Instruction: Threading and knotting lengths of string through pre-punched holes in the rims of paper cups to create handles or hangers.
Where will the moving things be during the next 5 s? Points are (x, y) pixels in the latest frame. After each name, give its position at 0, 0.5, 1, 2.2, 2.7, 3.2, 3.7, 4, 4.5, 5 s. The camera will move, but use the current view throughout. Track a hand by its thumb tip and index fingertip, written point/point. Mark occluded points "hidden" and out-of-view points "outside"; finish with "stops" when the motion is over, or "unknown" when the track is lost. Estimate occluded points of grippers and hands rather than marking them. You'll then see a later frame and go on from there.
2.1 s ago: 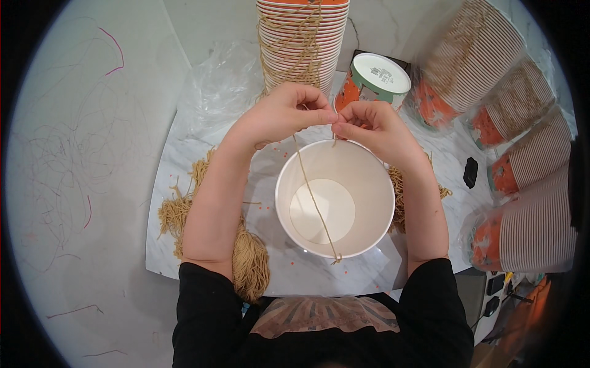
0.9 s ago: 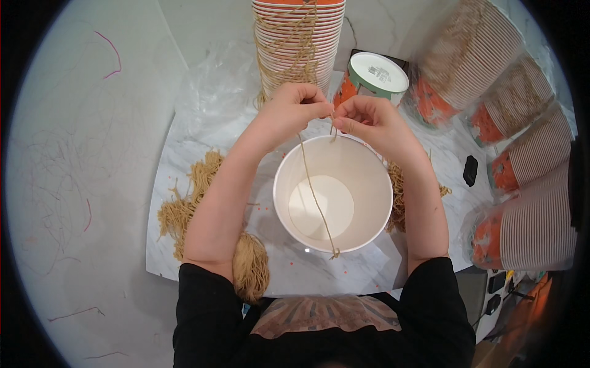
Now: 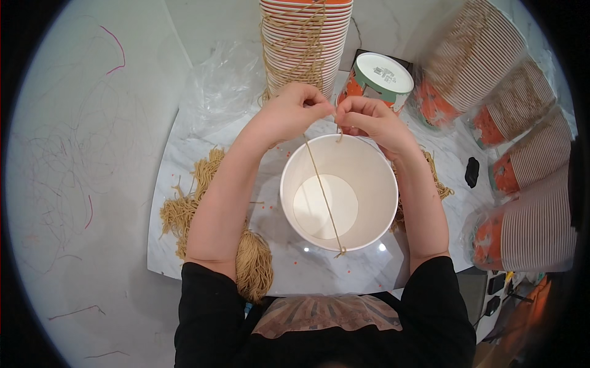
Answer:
orange paper cup: (339, 192) (339, 190) (336, 192) (313, 193) (316, 135) (291, 48) hidden outside outside outside
length of tan string: (320, 182) (311, 175) (308, 179) (283, 208) hidden hidden hidden hidden hidden hidden
left hand: (329, 109)/(322, 114) (309, 101)/(300, 105) (303, 105)/(297, 109) (277, 260)/(324, 220) (255, 90)/(278, 69) (199, 40)/(243, 21) (173, 56)/(209, 50) (185, 60)/(205, 57) (191, 60)/(203, 59) (197, 62)/(207, 60)
right hand: (339, 117)/(339, 121) (341, 126)/(334, 125) (341, 130)/(333, 129) (367, 193)/(357, 184) (366, 113)/(357, 91) (338, 149)/outside unknown

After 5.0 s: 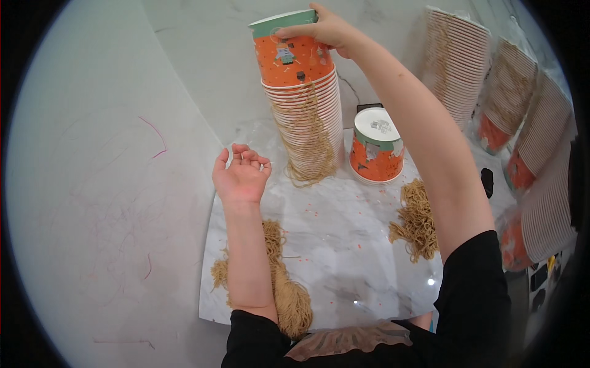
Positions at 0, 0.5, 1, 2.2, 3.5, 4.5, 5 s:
orange paper cup: (292, 50) (295, 64) stops
orange paper cup: (377, 144) (377, 144) (376, 144) (392, 144) (388, 144) (369, 172) (360, 195)
short stack of orange paper cups: (375, 180) (375, 180) (376, 179) (380, 186) (350, 180) (374, 137) (374, 137)
left hand: (227, 149)/(235, 147) (231, 150)/(239, 148) (298, 155)/(302, 158) (363, 172)/(366, 173) (329, 161)/(344, 160) (346, 188)/(337, 159) (340, 185)/(335, 161)
right hand: (279, 38)/(302, 19) (309, 59)/(332, 31) (381, 147)/(384, 136) (414, 121)/(415, 118) (430, 117)/(427, 114) (443, 178)/(450, 175) (439, 173)/(441, 172)

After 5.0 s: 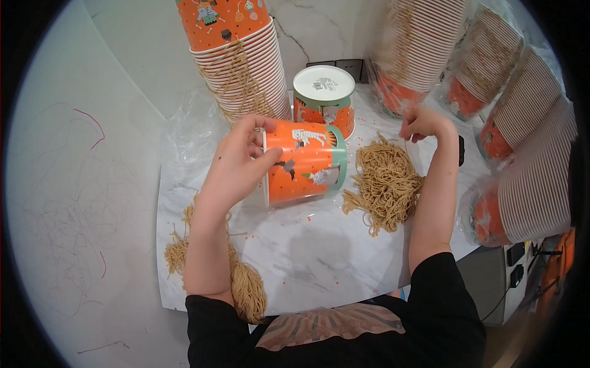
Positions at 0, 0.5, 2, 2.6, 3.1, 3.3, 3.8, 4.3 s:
length of tan string: (405, 147) (328, 118) (284, 82) (300, 147) (304, 150) (291, 147) stops
left hand: (278, 153)/(273, 126) (289, 138)/(284, 113) (172, 105)/(178, 95) (284, 138)/(292, 125) (280, 136)/(286, 127) (279, 137)/(285, 127) (275, 134)/(282, 123) (279, 137)/(287, 126)
right hand: (403, 136)/(405, 136) (342, 118)/(347, 117) (412, 70)/(406, 68) (318, 160)/(324, 108) (300, 155)/(305, 144) (302, 152)/(306, 143) stops

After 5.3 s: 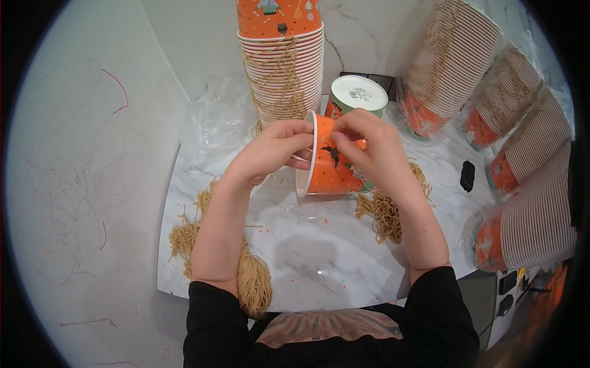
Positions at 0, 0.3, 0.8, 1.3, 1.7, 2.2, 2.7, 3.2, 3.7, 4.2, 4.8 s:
orange paper cup: (333, 158) (332, 156) (333, 142) (326, 147) (319, 158) (296, 179) (311, 208) (327, 226) (353, 234) (370, 235) (360, 229)
length of tan string: (330, 137) (335, 132) (339, 136) (335, 134) (334, 130) (324, 139) (319, 150) (322, 165) (330, 179) stops
left hand: (316, 139)/(323, 135) (324, 136)/(330, 126) (329, 142)/(333, 119) (329, 139)/(335, 119) (325, 134)/(332, 129) (311, 138)/(306, 134) (308, 151)/(303, 149) (313, 158)/(305, 159) (335, 178)/(350, 142) (315, 186)/(334, 169) (319, 178)/(341, 144)
right hand: (337, 138)/(340, 133) (344, 134)/(347, 128) (351, 139)/(357, 131) (347, 140)/(351, 132) (346, 137)/(348, 129) (334, 145)/(332, 138) (335, 154)/(333, 148) (327, 172)/(327, 164) (341, 187)/(340, 182) (355, 189)/(351, 181) (343, 184)/(340, 179)

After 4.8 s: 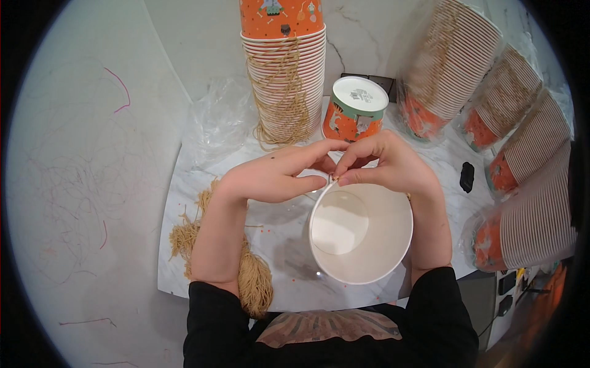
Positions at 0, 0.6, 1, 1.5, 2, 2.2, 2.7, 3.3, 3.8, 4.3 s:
orange paper cup: (360, 228) (352, 217) (351, 215) stops
length of tan string: (332, 178) (319, 168) (324, 165) (327, 167) (327, 164) stops
left hand: (320, 178)/(342, 145) (310, 165)/(305, 168) (318, 166)/(311, 169) (312, 166)/(305, 168) (308, 153)/(303, 152) (318, 152)/(312, 148) (318, 152)/(312, 152) (320, 163)/(323, 159) (324, 153)/(323, 154) (325, 152)/(324, 157)
right hand: (344, 184)/(342, 179) (333, 169)/(331, 163) (337, 159)/(335, 158) (341, 149)/(339, 147) (338, 143)/(337, 139) (333, 148)/(332, 145) (330, 151)/(329, 149) (334, 155)/(332, 143) (337, 167)/(337, 157) (331, 166)/(334, 159)

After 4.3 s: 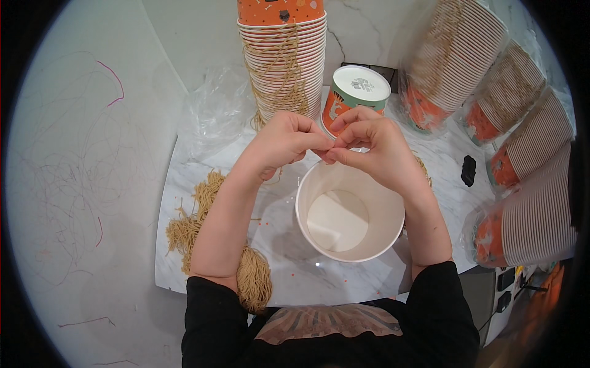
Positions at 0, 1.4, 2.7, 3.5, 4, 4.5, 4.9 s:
orange paper cup: (349, 208) (348, 200) (354, 194) (355, 196) (351, 191) (350, 188) (349, 186)
length of tan string: (330, 150) (330, 145) (345, 127) (346, 128) (338, 124) stops
left hand: (327, 142)/(326, 147) (327, 131)/(329, 128) (342, 116)/(339, 110) (339, 120)/(337, 117) (338, 113)/(334, 109) (337, 121)/(334, 114) (333, 125)/(334, 126)
right hand: (333, 157)/(336, 149) (340, 147)/(343, 139) (353, 118)/(353, 120) (351, 122)/(355, 120) (344, 126)/(349, 116) (348, 118)/(346, 118) (346, 120)/(344, 120)

